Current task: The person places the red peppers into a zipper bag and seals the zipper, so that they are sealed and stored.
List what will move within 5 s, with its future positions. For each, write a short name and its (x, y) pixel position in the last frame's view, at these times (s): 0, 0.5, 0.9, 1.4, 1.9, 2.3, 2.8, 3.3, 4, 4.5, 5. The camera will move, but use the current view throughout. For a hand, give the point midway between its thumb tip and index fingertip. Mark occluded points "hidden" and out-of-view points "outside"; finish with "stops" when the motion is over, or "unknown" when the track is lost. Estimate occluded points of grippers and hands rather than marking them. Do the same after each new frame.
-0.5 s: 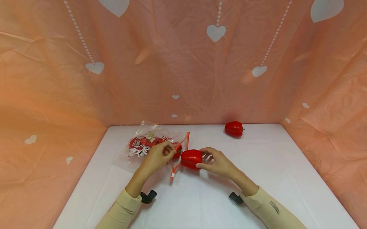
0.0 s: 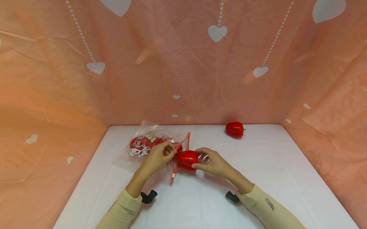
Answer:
red bell pepper: (188, 160) (183, 160) (182, 158) (180, 160) (179, 161) (178, 161) (177, 160) (174, 160) (171, 160) (167, 161) (165, 162)
right hand: (191, 160) (187, 159) (185, 158) (186, 161) (185, 162) (185, 161) (183, 161) (180, 161) (178, 160) (175, 163) (174, 163)

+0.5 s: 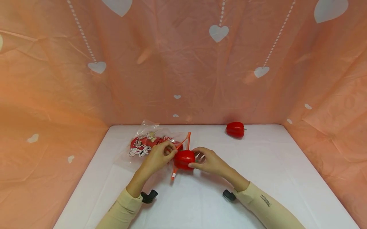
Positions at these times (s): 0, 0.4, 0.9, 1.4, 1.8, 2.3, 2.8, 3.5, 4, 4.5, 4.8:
red bell pepper: (184, 160) (182, 158) (181, 160) (180, 160) (179, 160) (178, 160) (175, 160) (171, 160) (168, 161) stops
right hand: (188, 159) (186, 158) (187, 161) (186, 162) (185, 161) (184, 161) (181, 161) (178, 160) (175, 163) (175, 163) (179, 162)

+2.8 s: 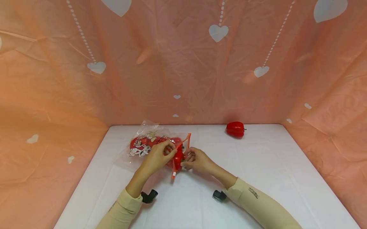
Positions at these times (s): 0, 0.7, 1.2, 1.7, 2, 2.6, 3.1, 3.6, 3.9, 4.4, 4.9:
red bell pepper: (175, 160) (171, 160) (168, 161) (166, 162) stops
right hand: (181, 161) (178, 160) (175, 163) (175, 163) (179, 162) (189, 159) (200, 155) (211, 149) (216, 146) (225, 138) (234, 130)

